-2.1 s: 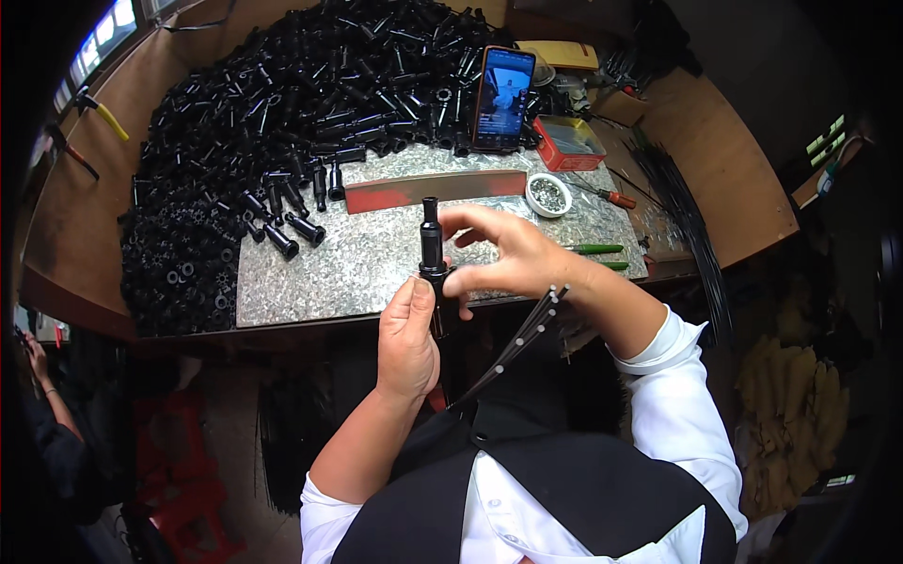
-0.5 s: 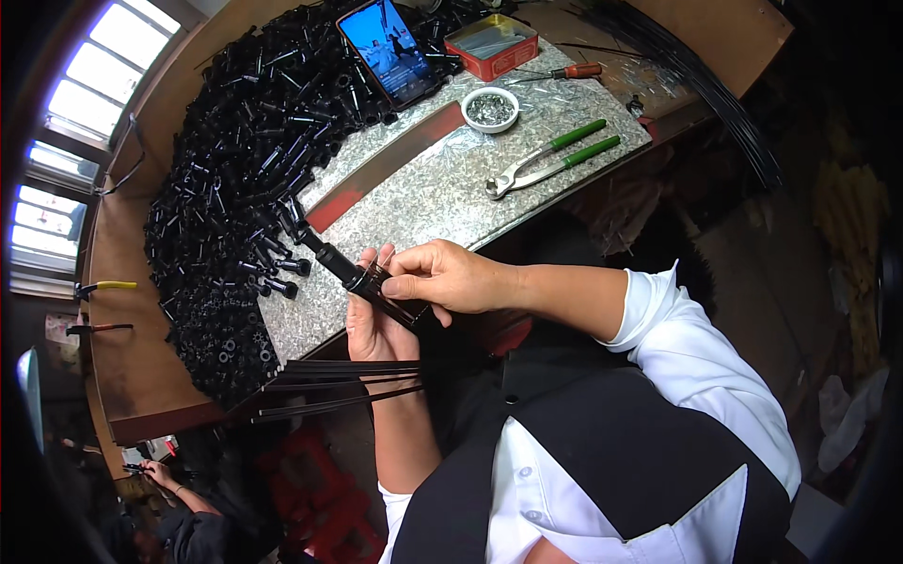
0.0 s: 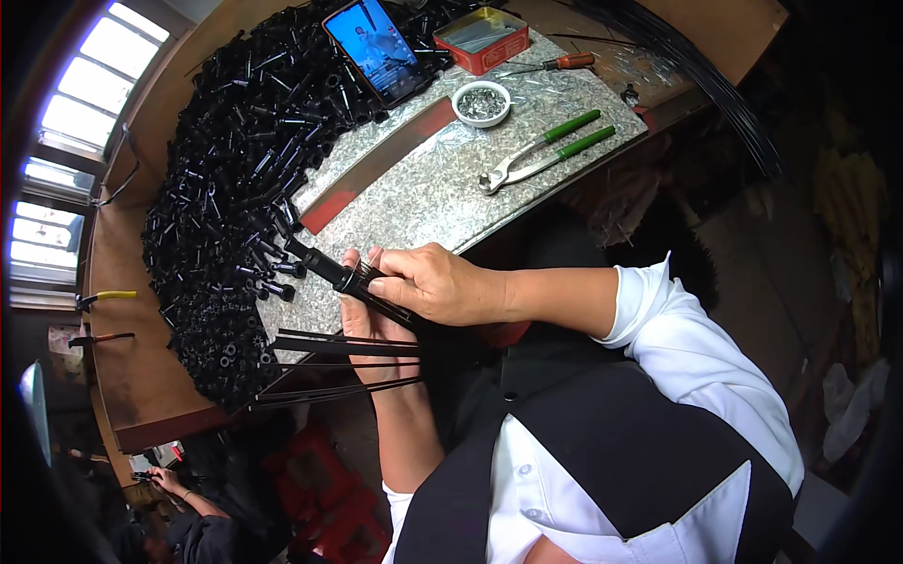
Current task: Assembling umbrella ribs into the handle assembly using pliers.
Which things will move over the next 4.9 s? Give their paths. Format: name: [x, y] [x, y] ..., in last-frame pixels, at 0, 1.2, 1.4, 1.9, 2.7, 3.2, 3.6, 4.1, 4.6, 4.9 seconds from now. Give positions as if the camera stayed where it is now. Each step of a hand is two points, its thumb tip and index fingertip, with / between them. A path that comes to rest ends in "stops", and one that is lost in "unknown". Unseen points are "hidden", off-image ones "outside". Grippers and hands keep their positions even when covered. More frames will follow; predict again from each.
black umbrella rib bundle with runner: [370, 296] [360, 303] [360, 304] [311, 313] [290, 355] [279, 340] [282, 362] [287, 366] [290, 374] [294, 379]
left hand: [344, 293]/[353, 255] [344, 311]/[357, 256] [347, 312]/[362, 252] [272, 351]/[302, 293] [302, 349]/[283, 333] [289, 341]/[281, 310] [301, 340]/[271, 330] [301, 344]/[281, 338] [304, 346]/[284, 348] [306, 349]/[286, 352]
right hand: [377, 290]/[395, 284] [373, 298]/[393, 306] [372, 300]/[393, 308] [331, 317]/[344, 308] [328, 353]/[350, 338] [319, 352]/[344, 338] [314, 349]/[328, 343] [323, 353]/[335, 336] [323, 360]/[333, 336] [326, 366]/[329, 338]

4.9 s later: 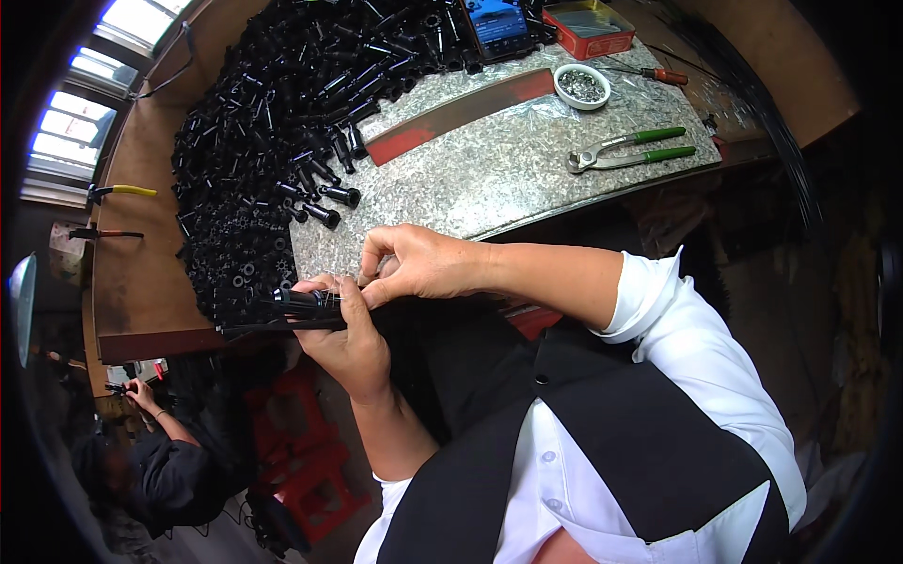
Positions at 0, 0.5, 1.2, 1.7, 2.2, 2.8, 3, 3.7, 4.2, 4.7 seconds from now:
black umbrella rib bundle with runner: [325, 312] [325, 316] [342, 309] [334, 293] [363, 300] [376, 310] [369, 304] [386, 309] [389, 304] [388, 312]
green-handled pliers: [628, 149] [628, 149] [628, 149] [620, 153] [586, 153] [490, 181] [459, 188] [522, 308] [514, 287] [501, 290]
left hand: [348, 281]/[324, 279] [349, 286]/[327, 284] [365, 280]/[338, 272] [365, 268]/[355, 266] [398, 267]/[386, 277] [423, 345]/[369, 256] [417, 317]/[361, 241] [438, 334]/[422, 276] [446, 342]/[420, 250] [445, 335]/[402, 252]
right hand: [365, 305]/[372, 276] [366, 307]/[371, 279] [435, 278]/[425, 235] [634, 166]/[641, 151] [602, 171]/[609, 156] [506, 176]/[504, 155] [475, 212]/[461, 185] [566, 367]/[548, 348] [567, 328]/[546, 318] [531, 316]/[551, 310]

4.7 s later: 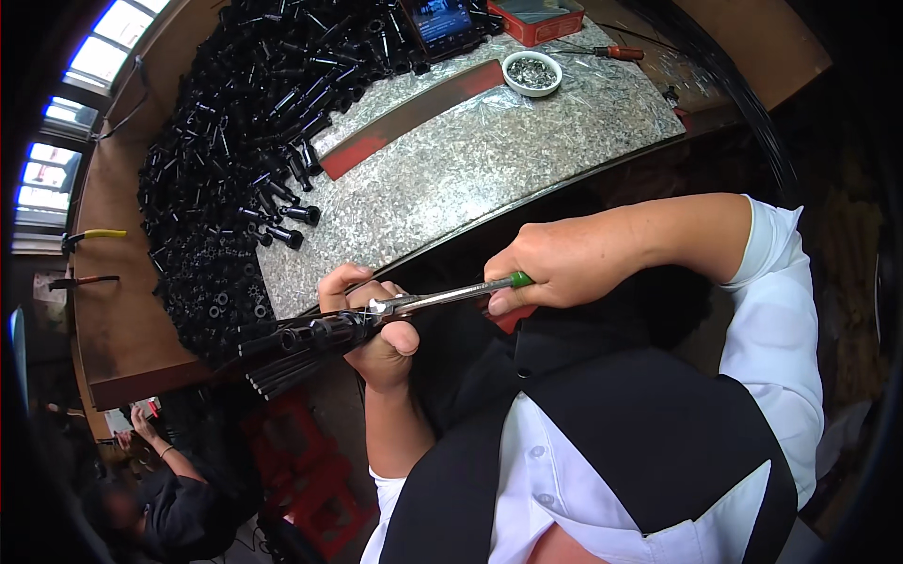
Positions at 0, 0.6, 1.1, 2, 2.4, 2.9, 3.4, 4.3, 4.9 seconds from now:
black umbrella rib bundle with runner: [353, 329] [361, 327] [354, 319] [332, 311] [333, 305] [366, 343] [347, 324] [377, 304] [369, 303]
green-handled pliers: [466, 292] [474, 273] [469, 276] [428, 217] [437, 224] [504, 326] [480, 304] [481, 250] [469, 271]
left hand: [409, 346]/[362, 265] [424, 354]/[369, 286] [412, 305]/[366, 292] [362, 331]/[357, 292] [370, 314]/[365, 284] [409, 317]/[396, 306] [391, 312]/[375, 281] [441, 327]/[415, 271] [410, 332]/[400, 272]
right hand: [499, 315]/[520, 305] [520, 242]/[535, 217] [516, 264]/[519, 238] [487, 189]/[495, 182] [503, 204]/[515, 194] [570, 362]/[562, 333] [532, 301]/[544, 309] [549, 236]/[486, 198] [498, 290]/[509, 261]

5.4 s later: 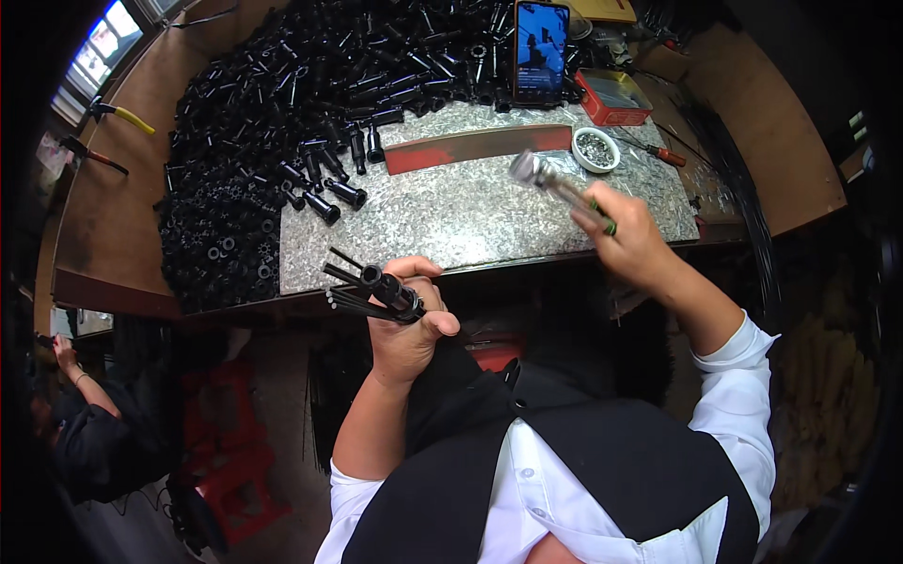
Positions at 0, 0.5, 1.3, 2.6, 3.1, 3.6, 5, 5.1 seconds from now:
black umbrella rib bundle with runner: [399, 305] [410, 320] [415, 311] [411, 307] [441, 317] [441, 309] [359, 325] [360, 325]
green-handled pliers: [571, 195] [572, 130] [553, 138] [624, 119] [559, 203] [529, 258] [484, 310] [484, 313]
small metal sleeve: hidden hidden hidden hidden [480, 267] [458, 301] hidden hidden
left hand: [458, 326]/[433, 269] [474, 345]/[440, 274] [475, 326]/[445, 265] [473, 314]/[436, 265] [505, 326]/[465, 265] [498, 333]/[456, 256] [407, 358]/[410, 275] [410, 361]/[415, 282]
right hand: [575, 216]/[588, 215] [594, 155]/[602, 148] [592, 154]/[592, 147] [598, 146]/[595, 154] [503, 255]/[493, 257] [473, 306]/[469, 302] [525, 326]/[490, 280] [529, 325]/[488, 279]

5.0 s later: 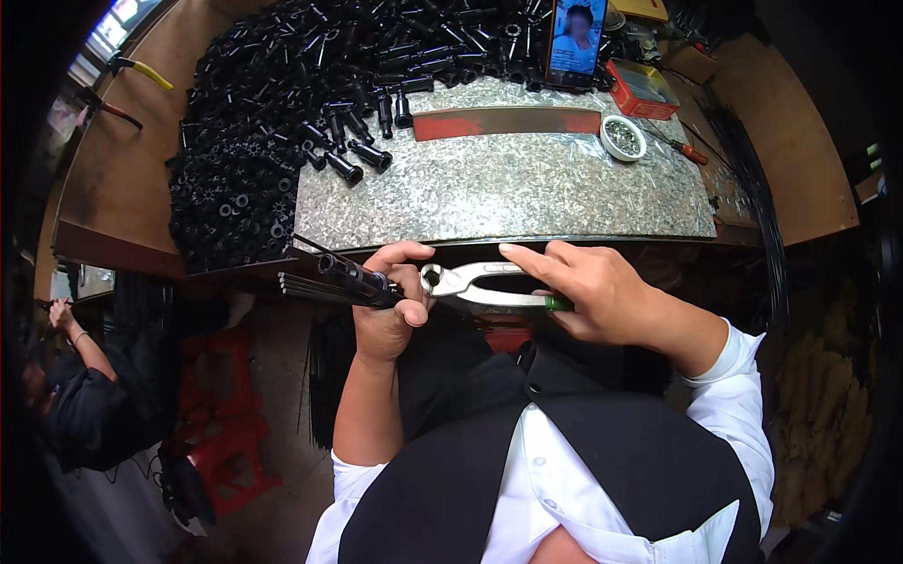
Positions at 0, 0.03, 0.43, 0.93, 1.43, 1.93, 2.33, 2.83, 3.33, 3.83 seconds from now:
black umbrella rib bundle with runner: [374, 289] [375, 289] [400, 289] [411, 293] [413, 298] [410, 300] [353, 275] [586, 252] [480, 270] [555, 267]
green-handled pliers: [501, 283] [501, 286] [514, 280] [515, 287] [528, 296] [518, 302] [569, 185] [657, 200] stops
left hand: [424, 325]/[429, 243] [426, 328]/[433, 250] [446, 334]/[456, 268] [481, 329]/[462, 263] [469, 337]/[460, 273] [461, 319]/[457, 261] [224, 289]/[297, 213] [352, 256]/[466, 222] [500, 208]/[429, 115] [532, 183]/[516, 175]
right hand: [542, 302]/[511, 252] [546, 301]/[510, 250] [568, 278]/[520, 236] [569, 291]/[523, 244] [581, 293]/[536, 251] [563, 325]/[517, 266] [565, 248]/[566, 203] [717, 263]/[664, 224] [497, 321]/[512, 310] [545, 288]/[527, 262]

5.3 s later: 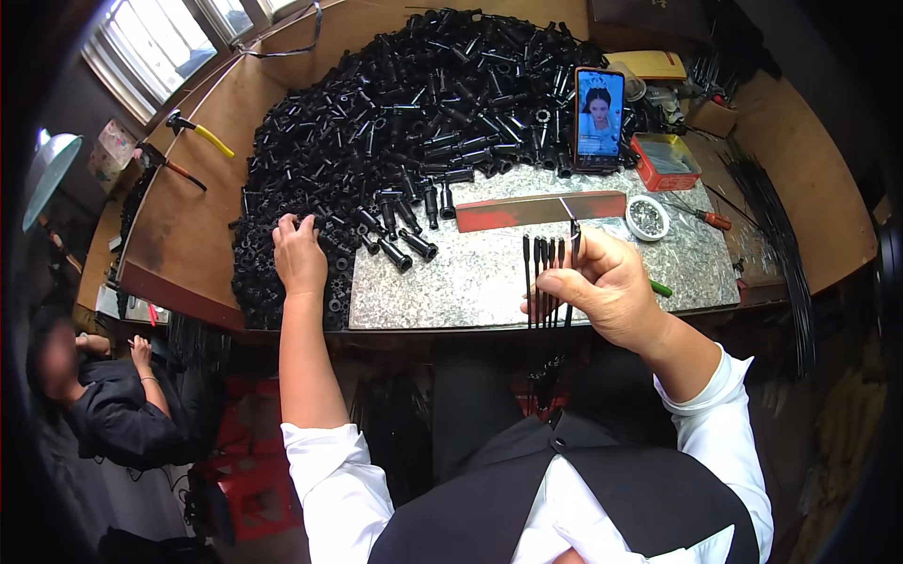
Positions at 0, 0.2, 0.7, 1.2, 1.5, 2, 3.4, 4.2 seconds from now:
black umbrella rib bundle with runner: [546, 307] [551, 306] [563, 309] [558, 314] [545, 321] [556, 319] [550, 328] [521, 316]
black notched plastic ring: hidden hidden hidden [310, 210] [454, 225] [517, 237] [541, 270] [473, 245]
left hand: [314, 229]/[309, 217] [316, 232]/[313, 227] [309, 236]/[315, 226] [320, 213]/[317, 196] [446, 238]/[445, 199] [508, 263]/[509, 212] [526, 291]/[543, 246] [489, 263]/[473, 225]
right hand: [547, 276]/[545, 270] [550, 270]/[549, 264] [557, 271]/[562, 272] [555, 273]/[564, 276] [538, 285]/[549, 283] [542, 285]/[549, 281] [547, 302]/[525, 315] [497, 301]/[516, 287]

